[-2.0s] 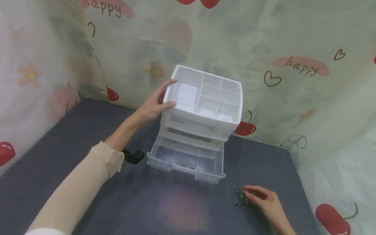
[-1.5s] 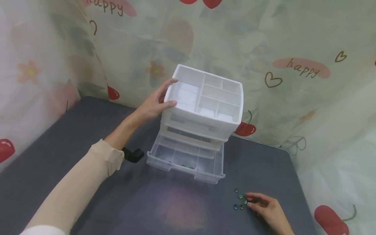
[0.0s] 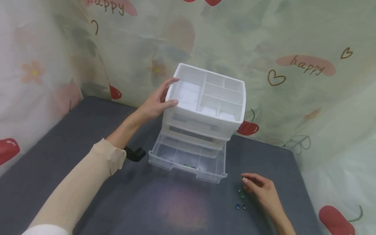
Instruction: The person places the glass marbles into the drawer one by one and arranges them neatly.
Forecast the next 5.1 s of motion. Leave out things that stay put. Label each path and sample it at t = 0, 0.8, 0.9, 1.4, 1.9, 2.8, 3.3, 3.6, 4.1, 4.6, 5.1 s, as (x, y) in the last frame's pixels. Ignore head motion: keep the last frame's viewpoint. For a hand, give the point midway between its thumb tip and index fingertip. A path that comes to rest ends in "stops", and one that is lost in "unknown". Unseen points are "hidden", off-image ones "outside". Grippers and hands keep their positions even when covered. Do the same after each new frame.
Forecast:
green glass marble: (242, 178) (234, 161) (233, 159) (227, 151) (217, 146) (189, 141) (177, 145) (175, 148) (173, 149) (170, 155) hidden
right hand: (240, 174) (233, 159) (233, 157) (227, 150) (217, 145) (189, 142) (178, 145) (176, 146) stops

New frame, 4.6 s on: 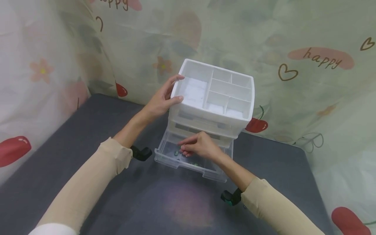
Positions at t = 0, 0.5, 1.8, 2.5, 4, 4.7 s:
right hand: (181, 146) (181, 145) (218, 145) (239, 158) (248, 180) (245, 183)

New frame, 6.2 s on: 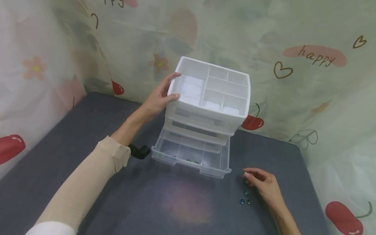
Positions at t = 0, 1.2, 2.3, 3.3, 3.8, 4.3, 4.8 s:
green glass marble: (244, 173) (236, 154) (210, 141) (188, 138) (181, 143) (179, 142) (161, 149)
right hand: (242, 169) (234, 153) (211, 141) (188, 139) (182, 143) stops

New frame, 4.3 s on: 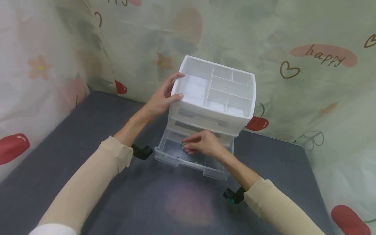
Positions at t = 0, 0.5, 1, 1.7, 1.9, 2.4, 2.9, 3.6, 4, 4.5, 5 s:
green glass marble: (183, 144) (165, 152) stops
right hand: (184, 144) (186, 143) (195, 142) (220, 146) (225, 149) (239, 159) (246, 171) (248, 183) (248, 187) stops

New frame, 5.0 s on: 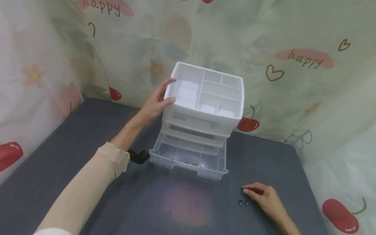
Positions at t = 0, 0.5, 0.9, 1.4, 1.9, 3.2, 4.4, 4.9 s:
green glass marble: (242, 189) (248, 176) (247, 168) (239, 161) (228, 152) (194, 138) (186, 149) (184, 161)
right hand: (241, 186) (245, 172) (245, 165) (238, 159) (227, 151) (192, 139) (186, 145) (188, 142)

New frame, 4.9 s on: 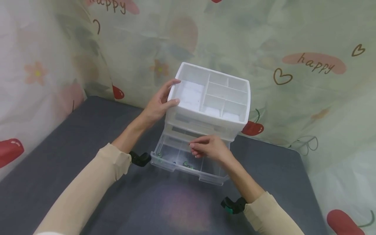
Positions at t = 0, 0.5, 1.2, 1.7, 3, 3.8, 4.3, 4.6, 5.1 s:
dark glass marble: (249, 210) (249, 210) (249, 210) (249, 210) (249, 210) (249, 209) (249, 206) (250, 202) (247, 194)
right hand: (190, 144) (201, 142) (224, 155) (239, 166) (248, 202) (244, 203) (245, 199) (247, 196) (245, 187)

